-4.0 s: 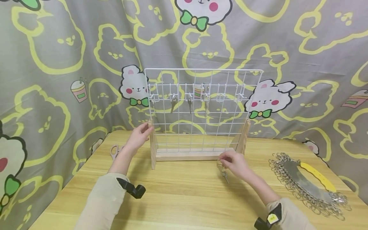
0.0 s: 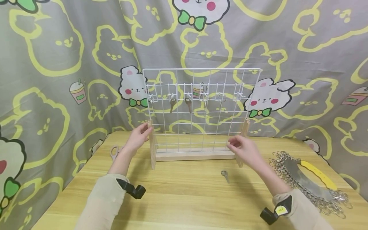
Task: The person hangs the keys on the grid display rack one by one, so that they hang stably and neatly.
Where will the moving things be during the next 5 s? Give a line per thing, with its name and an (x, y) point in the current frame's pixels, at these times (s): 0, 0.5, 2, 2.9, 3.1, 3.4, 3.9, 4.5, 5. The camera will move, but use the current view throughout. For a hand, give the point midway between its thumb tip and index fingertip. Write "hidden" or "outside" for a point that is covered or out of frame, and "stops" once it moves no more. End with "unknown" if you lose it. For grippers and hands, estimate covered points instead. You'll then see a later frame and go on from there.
small silver key on a ring: (225, 175) (225, 175) (225, 175) (225, 177) (226, 176) (228, 172) (237, 151) (246, 125) (247, 109)
right hand: (229, 145) (228, 165) (225, 176) (225, 171) (227, 168) (230, 164) (241, 146) (251, 117) (252, 98)

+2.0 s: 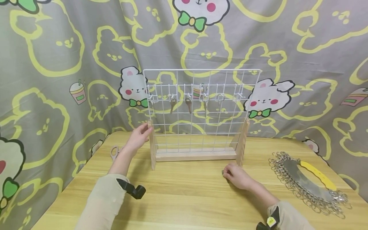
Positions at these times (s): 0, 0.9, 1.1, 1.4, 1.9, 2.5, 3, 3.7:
small silver key on a ring: (225, 175) (226, 177) (226, 176) (228, 173) (237, 152) (246, 125) (247, 109) (243, 106)
right hand: (225, 176) (225, 171) (227, 168) (230, 165) (241, 146) (251, 118) (252, 99) (247, 97)

